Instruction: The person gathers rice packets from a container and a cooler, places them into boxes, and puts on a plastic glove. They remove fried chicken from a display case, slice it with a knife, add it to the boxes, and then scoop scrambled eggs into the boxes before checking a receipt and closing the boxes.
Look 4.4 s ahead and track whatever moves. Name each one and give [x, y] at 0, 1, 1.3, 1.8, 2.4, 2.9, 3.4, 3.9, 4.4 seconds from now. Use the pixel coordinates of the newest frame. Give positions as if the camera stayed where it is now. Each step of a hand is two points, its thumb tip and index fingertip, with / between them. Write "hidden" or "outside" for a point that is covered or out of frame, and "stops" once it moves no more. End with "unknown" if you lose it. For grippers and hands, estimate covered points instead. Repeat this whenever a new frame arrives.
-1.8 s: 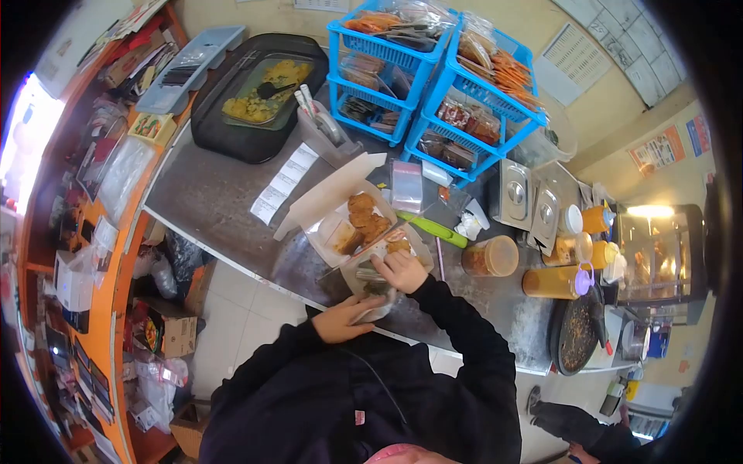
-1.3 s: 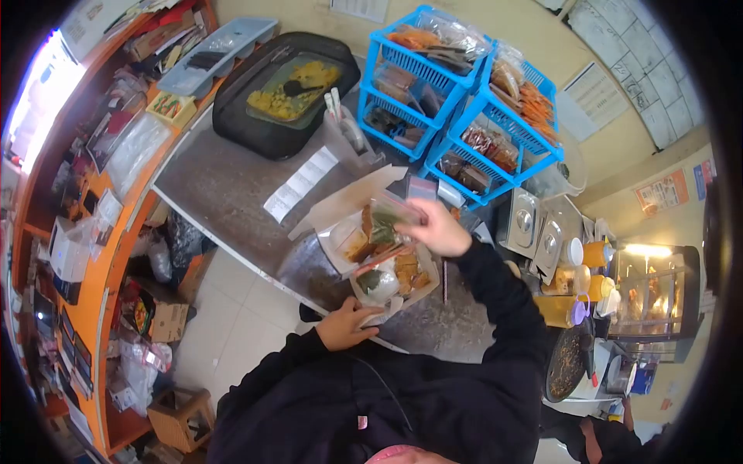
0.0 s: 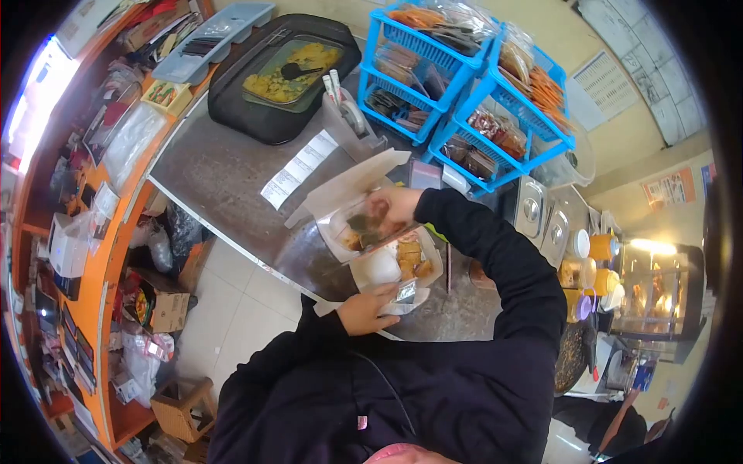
long white order receipt: [401, 297] [343, 304] [183, 182] [203, 116] [176, 27] [244, 74] [240, 79] [236, 87] [232, 85]
black mesh food cover: [284, 78] [284, 78] [284, 78] [279, 76] outside outside stops
black plastic scoop: [294, 72] [294, 72] [294, 72] [294, 72] [294, 72] [293, 71] [292, 69] [309, 60] [266, 82]
orange and white takeaway box: [397, 262] [398, 266] [403, 246] stops
left hand: [397, 320]/[398, 290] [332, 329]/[346, 296] [180, 163]/[193, 161] [207, 93]/[212, 99] [182, 13]/[189, 14] [247, 77]/[248, 82] [243, 83]/[241, 89] [241, 86]/[244, 86] [236, 80]/[242, 85]
right hand: [382, 228]/[370, 217] [391, 287]/[397, 285] [386, 302]/[386, 308] [291, 140]/[291, 146] outside [299, 73]/[301, 70] [297, 74]/[299, 69] [301, 68]/[304, 67] [261, 81]/[264, 82]

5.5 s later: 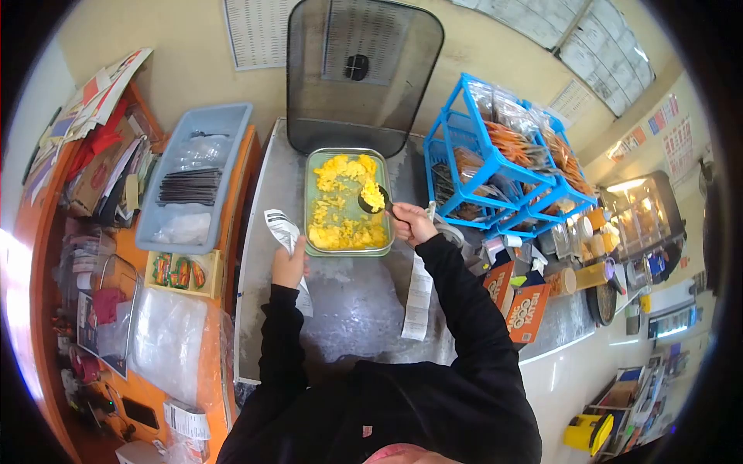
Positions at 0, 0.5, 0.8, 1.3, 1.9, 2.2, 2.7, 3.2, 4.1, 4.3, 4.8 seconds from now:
long white order receipt: [288, 244] [341, 264] [456, 307] [513, 345] [503, 325] [506, 321] [308, 270] [292, 249] stops
black plastic scoop: [374, 201] [420, 208] [554, 284] [548, 346] [523, 347] [550, 341] [384, 229] [330, 184] [340, 173] [336, 191] [334, 216]
orange and white takeaway box: [526, 313] [526, 313] [526, 313] [526, 313] [536, 325] [530, 311] stops
left hand: [302, 239]/[304, 247] [355, 247]/[358, 252] [473, 335]/[463, 334] [521, 364]/[514, 365] [511, 342]/[507, 340] [515, 343]/[507, 338] [328, 258]/[324, 262] [318, 247]/[308, 251] [324, 249]/[314, 250] stops
right hand: [395, 207]/[388, 213] [440, 221]/[430, 228] [563, 299]/[551, 302] [553, 357]/[546, 360] [522, 368]/[525, 357] [550, 356]/[546, 357] [391, 247]/[390, 240] [336, 203]/[336, 202] [346, 191]/[348, 190] [352, 202]/[354, 203] [345, 220]/[342, 220]

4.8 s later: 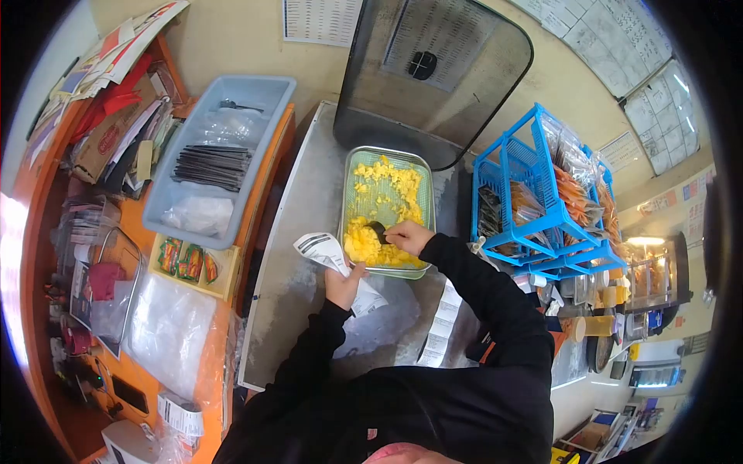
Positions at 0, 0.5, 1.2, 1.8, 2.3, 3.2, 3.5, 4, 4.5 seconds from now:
black plastic scoop: [376, 232] [399, 219] [380, 233] [392, 217] [501, 276] [373, 239] [382, 228] [388, 211] [360, 218]
glass dish of scrambled eggs: [387, 210] [383, 211] [384, 210] [383, 211] [399, 224] [383, 211] [382, 211] [384, 210] [380, 203]
left hand: [363, 265]/[349, 265] [356, 264]/[348, 265] [357, 265]/[349, 262] [351, 259]/[344, 257] [373, 278]/[360, 277] [358, 266]/[350, 264] [358, 266]/[350, 267] [357, 268]/[349, 263] [361, 266]/[357, 257]
right hand: [387, 237]/[383, 236] [417, 225]/[412, 227] [390, 244]/[389, 244] [414, 226]/[407, 231] [527, 291]/[514, 299] [386, 240]/[384, 248] [404, 233]/[397, 239] [391, 229]/[392, 228] [368, 225]/[367, 228]

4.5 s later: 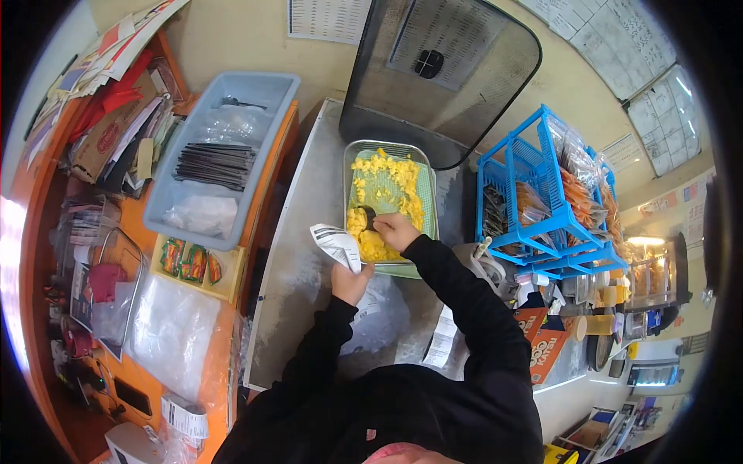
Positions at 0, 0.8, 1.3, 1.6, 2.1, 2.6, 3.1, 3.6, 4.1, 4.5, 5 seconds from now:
long white order receipt: [339, 249] [333, 250] [468, 318] [521, 354] [517, 330] [510, 328] [522, 327] [552, 348] [494, 374] [389, 370] [363, 353]
black plastic scoop: [367, 218] [404, 206] [501, 309] [513, 368] [486, 363] [490, 366] [498, 366] [541, 396] [512, 382] [515, 367] [405, 234]
orange and white takeaway box: [548, 353] [548, 353] [548, 353] [548, 353] [535, 368] [532, 366] [540, 366] [548, 372] stops
left hand: [368, 266]/[364, 258] [365, 264]/[356, 266] [482, 347]/[474, 343] [524, 376]/[521, 366] [499, 355]/[516, 337] [493, 344]/[510, 329] [509, 346]/[521, 333] [546, 375]/[539, 365] [503, 380]/[491, 377] [395, 354]/[394, 352] [366, 341]/[360, 332]
right hand: [375, 225]/[374, 228] [420, 217]/[413, 222] [548, 355]/[533, 358] [534, 396]/[525, 397] [495, 394]/[502, 386] [495, 395]/[505, 385] [504, 392]/[510, 386] [543, 419]/[542, 414] [514, 408]/[523, 397] [528, 400]/[524, 399] [464, 142]/[482, 130]

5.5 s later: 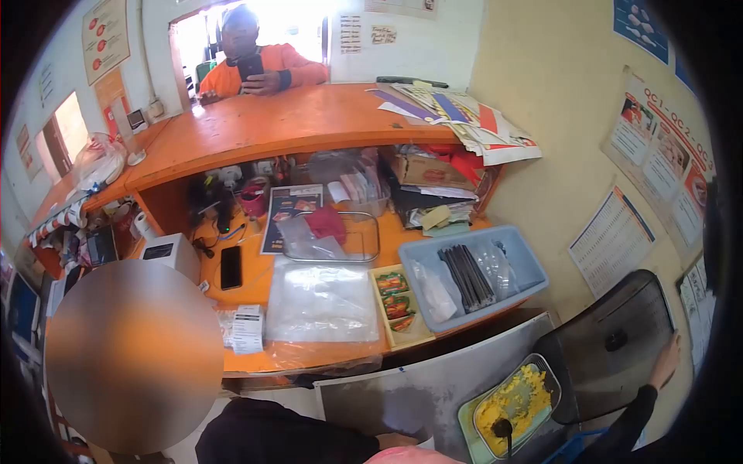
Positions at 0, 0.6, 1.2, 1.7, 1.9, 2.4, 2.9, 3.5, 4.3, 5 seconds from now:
long white order receipt: [425, 444] [383, 462] [328, 458] outside outside outside outside [300, 439] [219, 303] [158, 281]
black mesh food cover: [609, 346] [531, 414] [508, 414] stops
left hand: [413, 454]/[415, 450] [398, 452]/[395, 452] [330, 451]/[339, 455] [283, 460]/[295, 463] outside outside outside [273, 463]/[287, 451] [216, 312]/[231, 298] [144, 258]/[164, 254]
right hand: [670, 348]/[678, 329] outside [442, 459]/[444, 451] outside outside outside outside [347, 424]/[360, 410] [213, 308]/[239, 286] [164, 315]/[180, 283]

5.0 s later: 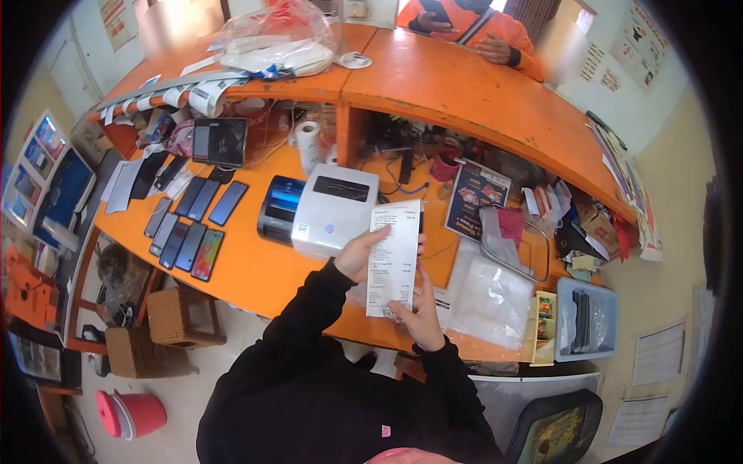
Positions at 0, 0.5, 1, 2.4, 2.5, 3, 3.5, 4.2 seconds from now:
long white order receipt: [394, 259] [211, 219] [167, 178] [295, 71] [322, 74] [367, 60] [314, 132] [261, 176]
curled white order receipt: [209, 97] [209, 97] [209, 90] [321, 31] [354, 26] [446, 55] [492, 58] outside
left hand: [390, 226]/[415, 227] [200, 204]/[224, 196] [165, 173]/[177, 163] [323, 75]/[326, 59] [350, 78]/[354, 64] [392, 66]/[389, 64] [325, 132]/[343, 129] [252, 146]/[283, 152]
right hand: [392, 304]/[417, 266] [235, 215]/[240, 188] [217, 102]/[225, 100] [346, 22]/[345, 20] [379, 18]/[379, 13] [473, 39]/[476, 36] [509, 66]/[512, 62] [358, 75]/[356, 93]

